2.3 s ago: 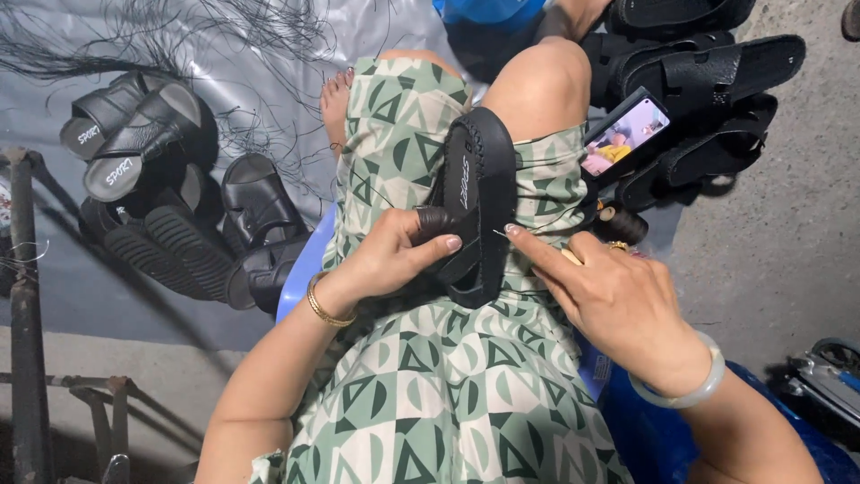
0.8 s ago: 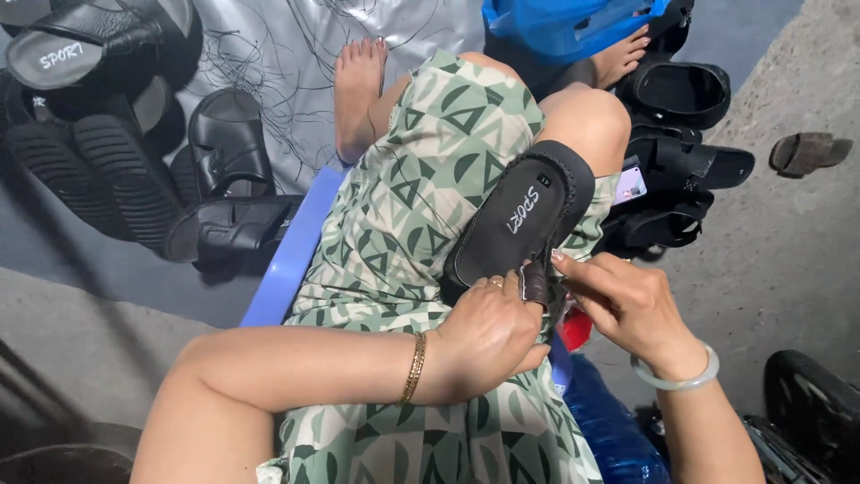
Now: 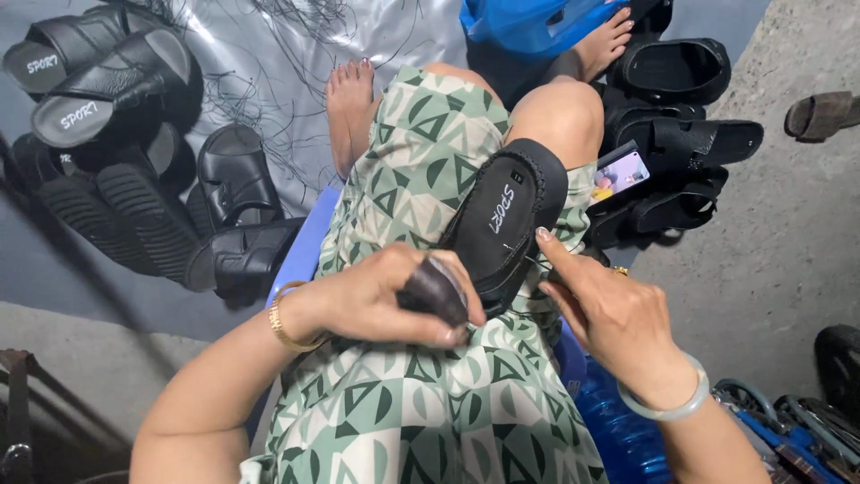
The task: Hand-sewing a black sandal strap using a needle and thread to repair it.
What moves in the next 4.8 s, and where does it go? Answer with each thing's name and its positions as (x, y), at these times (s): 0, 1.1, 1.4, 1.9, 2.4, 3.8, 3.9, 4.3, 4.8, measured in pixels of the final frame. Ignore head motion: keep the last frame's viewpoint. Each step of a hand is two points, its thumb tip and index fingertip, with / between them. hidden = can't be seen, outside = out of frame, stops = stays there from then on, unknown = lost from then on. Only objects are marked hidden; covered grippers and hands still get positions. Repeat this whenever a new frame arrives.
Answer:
wooden-handled sewing awl: (543, 266) (590, 273) (606, 278) (685, 319) (592, 289) (560, 281) (552, 275) (536, 266) (553, 275)
black sewing thread: (492, 266) (542, 261) (535, 257) (542, 254) (550, 264) hidden hidden (512, 246) (508, 237)
left hand: (468, 326)/(466, 320) (422, 231)/(414, 230) (421, 231)/(422, 231) (363, 187)/(332, 209) (338, 62)/(360, 99) (505, 286)/(467, 304) (505, 288)/(472, 307) (463, 283)/(461, 272) (484, 255)/(492, 226)
right hand: (549, 281)/(541, 242) (555, 275)/(572, 252) (583, 263)/(574, 267) (714, 307)/(704, 277) (560, 276)/(563, 270) (564, 297)/(532, 255) (541, 288)/(524, 260) (527, 283)/(536, 259) (552, 289)/(543, 250)

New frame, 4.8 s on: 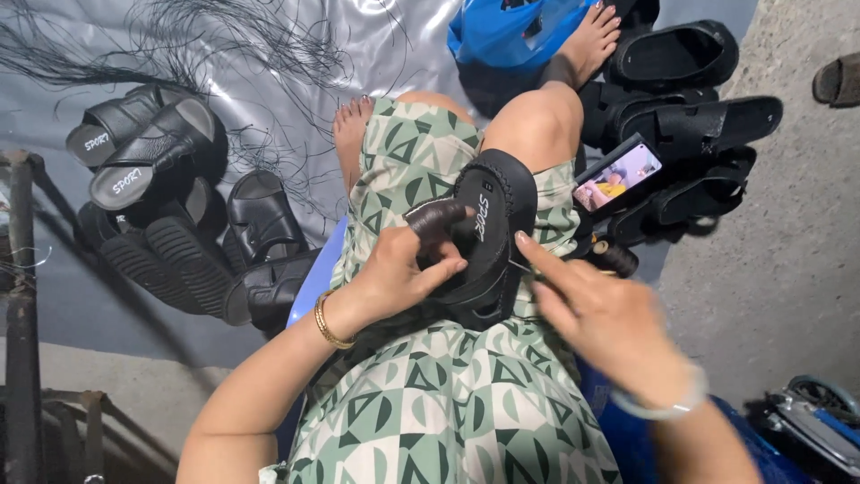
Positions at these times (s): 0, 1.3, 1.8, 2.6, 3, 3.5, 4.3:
wooden-handled sewing awl: (536, 276) (586, 262) (786, 237) (619, 267) (558, 264) (556, 265) (545, 270)
black sewing thread: (482, 243) (510, 260) (529, 255) (401, 249) hidden hidden hidden
left hand: (462, 263)/(466, 235) (432, 225)/(428, 222) (298, 139)/(316, 151) (339, 161)/(325, 119) (481, 275)/(441, 283) (478, 273)/(441, 279) (506, 294)/(510, 310)
right hand: (538, 290)/(522, 253) (536, 275)/(522, 260) (747, 224)/(755, 190) (598, 265)/(599, 231) (554, 286)/(521, 251) (555, 283)/(519, 252) (562, 274)/(529, 250)

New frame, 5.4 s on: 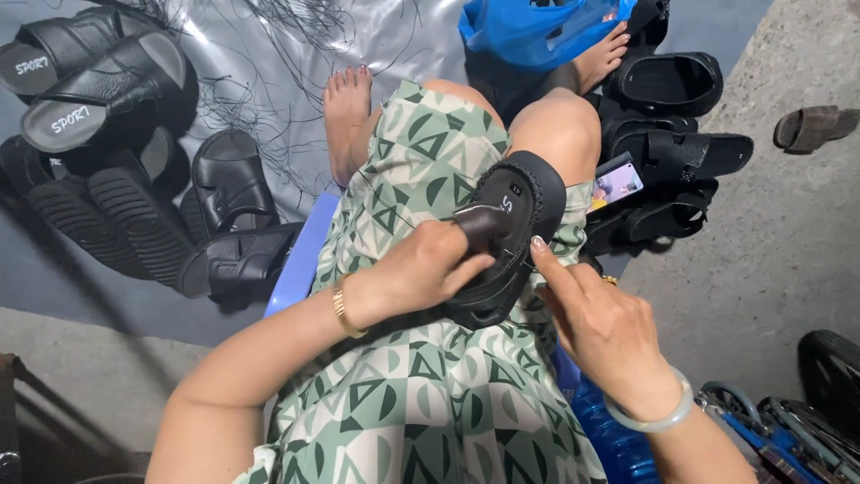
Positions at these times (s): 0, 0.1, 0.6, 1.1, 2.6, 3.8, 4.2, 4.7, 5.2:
wooden-handled sewing awl: (544, 273) (543, 272) (605, 288) (617, 310) hidden (584, 288) (562, 278) (542, 279) (545, 283)
black sewing thread: (500, 251) (501, 246) (554, 266) (555, 269) (535, 268) hidden (518, 247) (523, 256) (505, 245)
left hand: (488, 263)/(460, 265) (490, 266)/(480, 266) (471, 272)/(418, 275) (434, 226)/(400, 234) (281, 131)/(290, 143) (505, 282)/(512, 262) (511, 286)/(512, 281) (491, 309)/(476, 301) (488, 261)/(489, 252)
right hand: (548, 286)/(539, 246) (544, 283)/(537, 243) (612, 295)/(574, 248) (626, 301)/(600, 298) (790, 264)/(801, 249) (566, 298)/(549, 260) (545, 290)/(538, 256) (531, 284)/(541, 263) (537, 286)/(534, 255)

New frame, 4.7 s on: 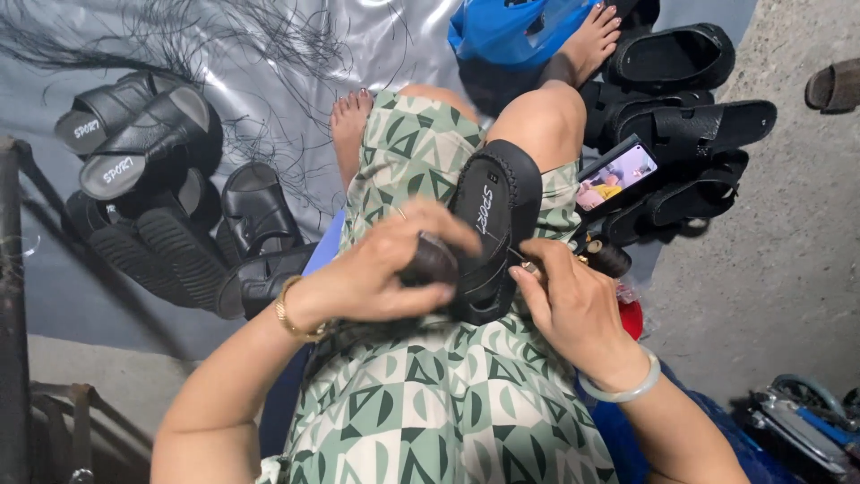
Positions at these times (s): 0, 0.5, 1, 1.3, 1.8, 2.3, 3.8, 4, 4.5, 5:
wooden-handled sewing awl: (529, 266) (528, 268) (647, 286) (580, 262) (593, 258) (606, 253) (573, 264) (561, 261) (546, 255) (539, 253)
black sewing thread: (489, 239) (484, 235) (548, 270) (534, 254) (545, 257) (529, 247) (409, 208) (405, 211) (498, 249) (469, 256)
left hand: (460, 292)/(451, 287) (469, 252)/(468, 243) (451, 239)/(461, 227) (464, 239)/(468, 222) (371, 176)/(362, 177) (357, 73)/(368, 104) (505, 274)/(461, 286) (530, 282)/(486, 298) (504, 269)/(495, 287) (451, 288)/(445, 279)
right hand: (519, 272)/(527, 250) (523, 272)/(514, 241) (607, 315)/(589, 303) (544, 274)/(546, 256) (697, 216)/(709, 216) (563, 240)/(564, 254) (589, 273)/(531, 235) (594, 253)/(547, 214) (560, 250)/(517, 213) (542, 273)/(528, 228)

